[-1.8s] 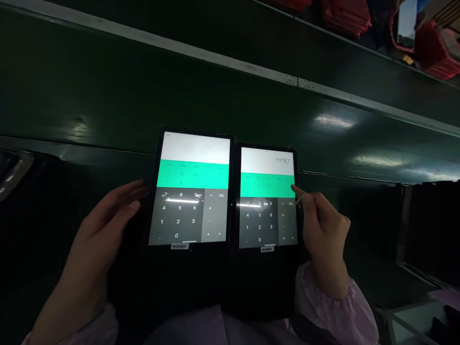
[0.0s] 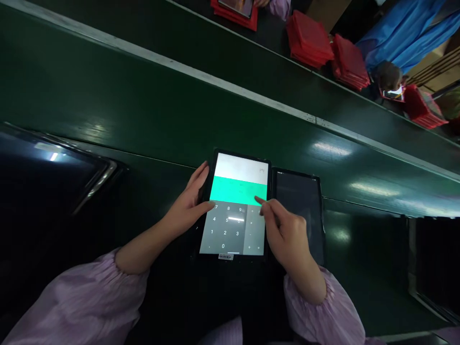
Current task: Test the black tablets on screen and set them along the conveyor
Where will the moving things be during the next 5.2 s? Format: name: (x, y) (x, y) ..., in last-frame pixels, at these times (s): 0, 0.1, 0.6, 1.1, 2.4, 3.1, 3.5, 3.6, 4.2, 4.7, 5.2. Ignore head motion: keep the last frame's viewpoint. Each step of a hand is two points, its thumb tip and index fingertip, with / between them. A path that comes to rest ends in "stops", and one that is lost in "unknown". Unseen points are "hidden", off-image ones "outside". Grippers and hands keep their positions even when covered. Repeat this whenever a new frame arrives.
left hand: (214, 197)/(210, 163) (217, 199)/(210, 162) (211, 198)/(208, 163) (208, 194)/(209, 166) (215, 168)/(214, 147) (210, 169)/(212, 146) (220, 172)/(211, 144) (220, 171)/(211, 144) (217, 162)/(213, 142) stops
right hand: (259, 205)/(251, 219) (244, 215)/(232, 217) (263, 202)/(256, 215) (261, 204)/(248, 204) (319, 197)/(311, 212) (299, 204)/(287, 211) (314, 196)/(302, 204) (314, 194)/(304, 204) (320, 190)/(312, 206) (310, 200)/(299, 213) (310, 199)/(299, 214)

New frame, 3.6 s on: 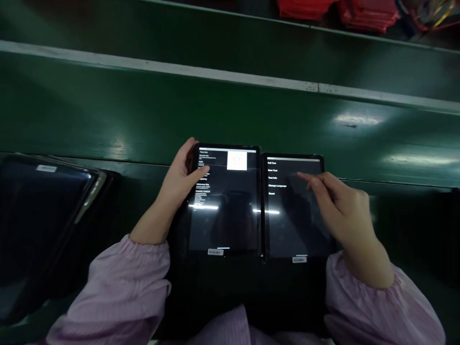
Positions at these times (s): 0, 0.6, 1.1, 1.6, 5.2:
left hand: (207, 166)/(196, 139) (203, 157)/(197, 137) stops
right hand: (310, 177)/(302, 190) (317, 172)/(312, 191) (305, 185)/(297, 201) (303, 183)/(297, 202) (118, 324)/(165, 233)

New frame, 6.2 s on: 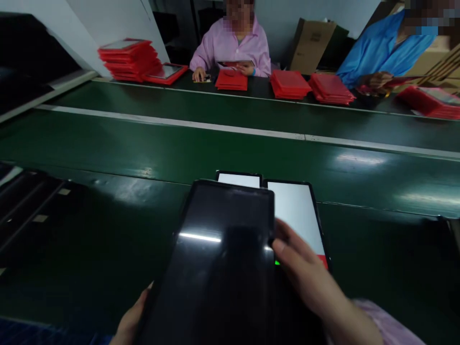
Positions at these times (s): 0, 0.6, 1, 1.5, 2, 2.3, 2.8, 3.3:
black tablet with white label: (216, 268) (320, 232) (299, 224) (295, 226) (293, 226) (294, 227) (298, 223) (300, 218)
black tablet with white label: hidden (208, 228) (233, 214) (228, 219) (229, 217) (229, 217) stops
left hand: (173, 267)/(175, 258) (186, 228)/(172, 217) (216, 206)/(204, 189) (257, 175)/(250, 167) (258, 179)/(248, 167) (257, 178)/(252, 169) (240, 163)/(237, 168) (239, 181)/(231, 165)
right hand: (265, 234)/(257, 212) (339, 223)/(333, 219) (322, 215)/(323, 203) (311, 203)/(312, 188) (310, 201)/(311, 186) (310, 199)/(310, 185) (330, 198)/(313, 183) (339, 197)/(325, 191)

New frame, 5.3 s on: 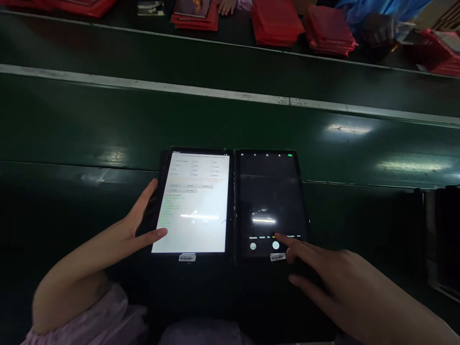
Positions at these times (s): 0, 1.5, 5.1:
left hand: (163, 220)/(145, 178) (166, 220)/(143, 179) outside/(275, 339)
right hand: (292, 268)/(271, 245) (291, 234)/(274, 220) unknown

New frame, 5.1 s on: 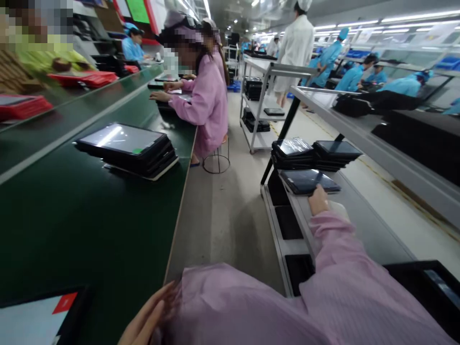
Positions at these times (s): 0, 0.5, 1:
left hand: (159, 288)/(171, 285) (149, 297)/(155, 295) unknown

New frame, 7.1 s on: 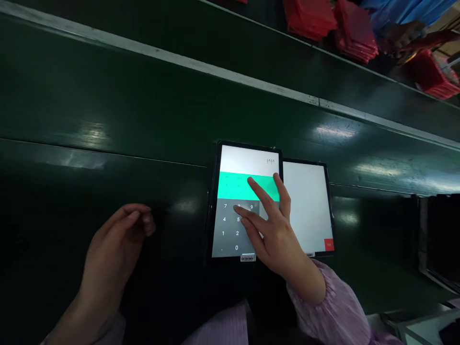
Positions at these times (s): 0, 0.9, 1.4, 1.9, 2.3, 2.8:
right hand: (243, 217)/(230, 208) (279, 194)/(266, 189) unknown

